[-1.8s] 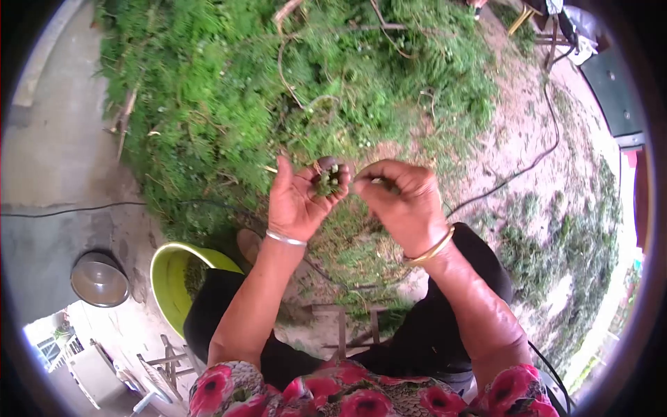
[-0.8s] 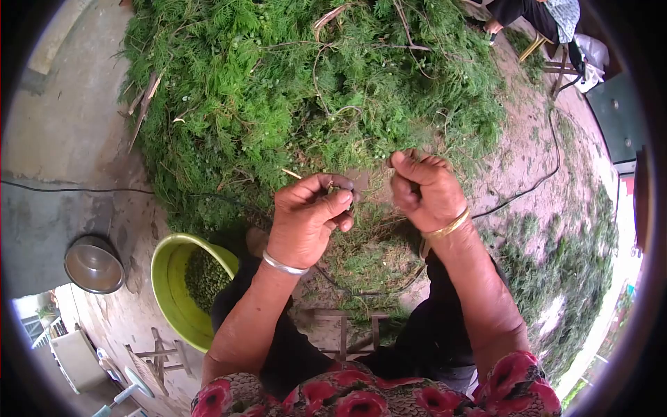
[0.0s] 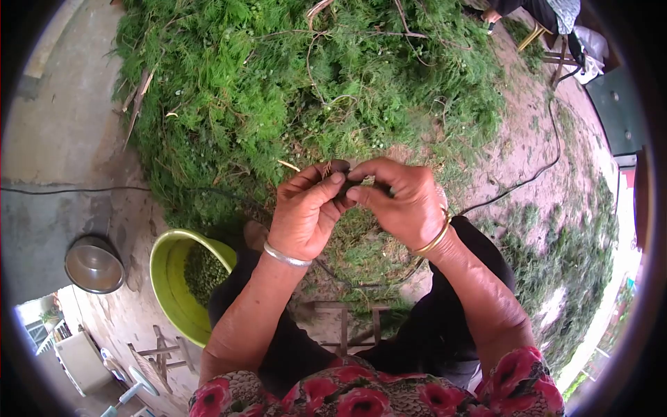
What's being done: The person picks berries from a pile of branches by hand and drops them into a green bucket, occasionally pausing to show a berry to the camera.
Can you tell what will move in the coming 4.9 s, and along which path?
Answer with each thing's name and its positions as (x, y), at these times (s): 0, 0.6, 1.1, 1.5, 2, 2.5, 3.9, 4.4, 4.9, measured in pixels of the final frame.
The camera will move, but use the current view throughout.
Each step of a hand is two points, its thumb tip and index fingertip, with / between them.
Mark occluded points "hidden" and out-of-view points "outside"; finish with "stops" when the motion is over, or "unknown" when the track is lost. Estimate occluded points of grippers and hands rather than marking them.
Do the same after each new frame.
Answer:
handful of green berries: (345, 188) (341, 203) (339, 194) (337, 194) (340, 200) (346, 239) hidden hidden hidden
left hand: (339, 178)/(343, 166) (339, 194)/(343, 182) (336, 189)/(336, 186) (327, 184)/(326, 178) (332, 186)/(335, 183) (340, 198)/(355, 194) (280, 115)/(265, 97) (329, 74)/(330, 80) (373, 205)/(373, 206)
right hand: (360, 185)/(364, 176) (356, 212)/(359, 209) (350, 196)/(364, 198) (352, 196)/(358, 201) (358, 176)/(360, 185) (322, 247)/(326, 220) (351, 198)/(358, 186) (365, 180)/(370, 164) (387, 152)/(384, 156)

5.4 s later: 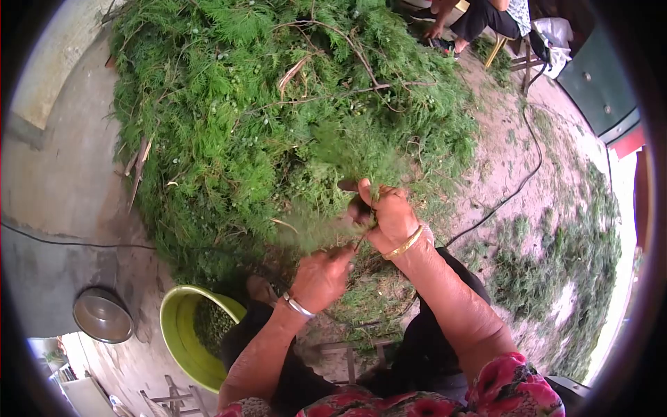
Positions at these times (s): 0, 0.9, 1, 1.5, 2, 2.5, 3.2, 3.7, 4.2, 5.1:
small cypress sprig: (349, 193) (310, 228) (311, 224) (394, 173) (376, 166) (344, 205) hidden hidden hidden hidden
curved bare twig: hidden hidden hidden hidden (283, 190) (261, 156) (192, 180) (165, 191) (208, 180) hidden
left hand: (346, 268)/(345, 254) (278, 231)/(274, 231) (242, 222)/(246, 225) (232, 218)/(242, 226) (307, 229)/(315, 226) (279, 220)/(285, 217) (274, 233)/(277, 239) (168, 191)/(167, 202) (211, 188)/(212, 192) outside
right hand: (366, 179)/(349, 188) (306, 226)/(322, 249) (322, 211)/(322, 239) (404, 152)/(383, 170) (394, 161)/(372, 184) (343, 220)/(363, 231) (597, 261)/(593, 259) (337, 255)/(335, 248) (317, 273)/(320, 269) (394, 352)/(366, 348)

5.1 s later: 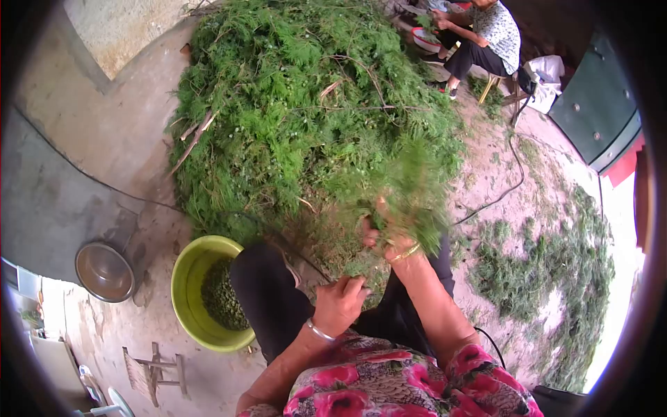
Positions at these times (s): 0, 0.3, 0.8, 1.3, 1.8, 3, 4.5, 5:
cypress branch with berries: (391, 208) (396, 253) (372, 275) (368, 294) (380, 299) (374, 299) (383, 291) (374, 298)
small bunch of green berries: hidden hidden (323, 244) (313, 272) (332, 283) hidden hidden hidden
left hand: (364, 288)/(359, 281) (325, 281)/(324, 275) (320, 274)/(313, 265) (281, 283)/(285, 285) (321, 292)/(318, 304) (308, 283)/(314, 282) (280, 278)/(284, 279) (332, 306)/(326, 299)
right hand: (385, 197)/(370, 202) (407, 229)/(399, 231) (379, 279)/(398, 292) (381, 296)/(395, 307) (400, 304)/(410, 311) (392, 305)/(408, 311) (401, 304)/(409, 312) (393, 305)/(405, 314)

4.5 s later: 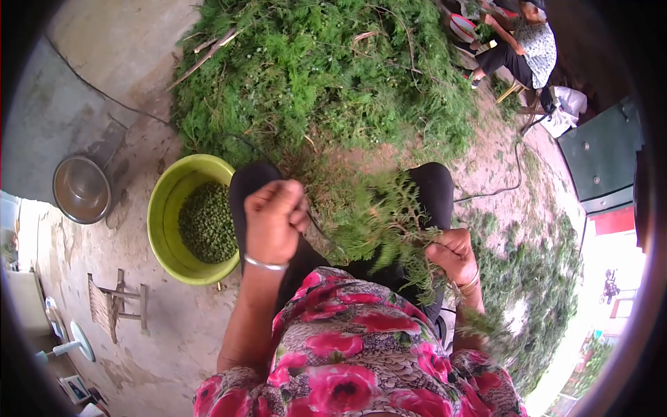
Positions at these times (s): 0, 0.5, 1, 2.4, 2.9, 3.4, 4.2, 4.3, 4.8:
cypress branch with berries: (406, 231) (400, 234) (429, 216) (414, 216) (415, 218) (466, 196) (408, 207) (409, 209) (435, 200)
small bunch of green berries: hidden hidden (218, 214) hidden hidden (233, 229) hidden hidden hidden
left hand: (301, 192)/(304, 194) (351, 236)/(347, 226) (214, 198)/(222, 195) (367, 206)/(355, 209) (366, 224)/(360, 215) (227, 216)/(233, 210) (353, 210)/(350, 200) (351, 221)/(346, 209) (214, 205)/(192, 185)
right hand: (425, 248)/(429, 260) (418, 247)/(425, 260) (444, 210)/(442, 220) (431, 220)/(411, 221) (435, 216)/(430, 217) (491, 191)/(491, 201) (429, 206)/(425, 209) (431, 208)/(420, 207) (445, 190)/(434, 186)

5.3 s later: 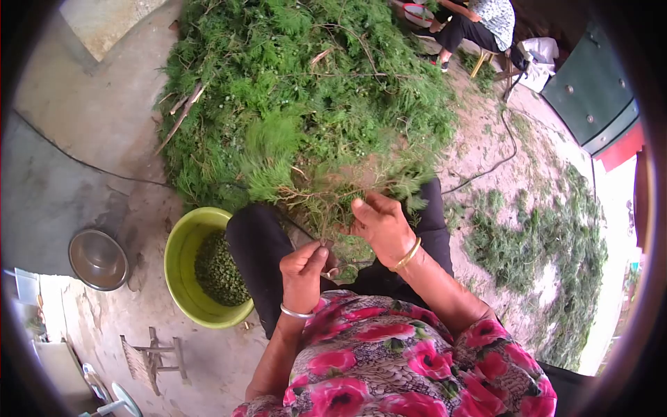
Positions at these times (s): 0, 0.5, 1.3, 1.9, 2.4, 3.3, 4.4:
cypress branch with berries: (328, 193) (322, 200) (507, 164) hidden hidden hidden hidden
left hand: (326, 251)/(332, 252) (323, 257)/(325, 250) (310, 211)/(323, 216) (309, 189)/(312, 193) (276, 170)/(267, 165) (265, 171)/(268, 168) (274, 132)/(264, 134)
right hand: (356, 199)/(350, 207) (329, 260)/(338, 256) (525, 196)/(524, 190) (460, 140)/(452, 145) (331, 131)/(332, 136) (340, 121)/(340, 126) (373, 106)/(374, 112)

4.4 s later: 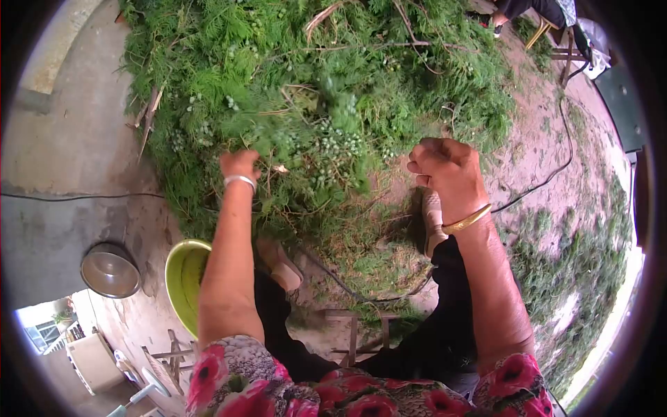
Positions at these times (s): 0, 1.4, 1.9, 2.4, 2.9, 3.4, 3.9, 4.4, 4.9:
large fan-shaped cypress branch: (255, 141) (236, 157) (295, 105) (378, 145) (344, 133) (287, 169) (329, 159) (306, 165) (303, 160)
left hand: (255, 153)/(242, 154) (310, 202)/(314, 200) (337, 204)/(335, 204) (368, 246)/(372, 219) (268, 179)/(265, 167) (263, 173)/(267, 173) (304, 195)/(298, 174) (309, 199)/(305, 194) (296, 193)/(294, 186)
right hand: (419, 148)/(418, 151) (352, 194)/(357, 184) (338, 174)/(371, 170) (369, 165)/(378, 162) (373, 164)/(343, 170) (304, 212)/(308, 233) (334, 190)/(330, 208) (327, 216)/(327, 220) (325, 219)/(318, 209)

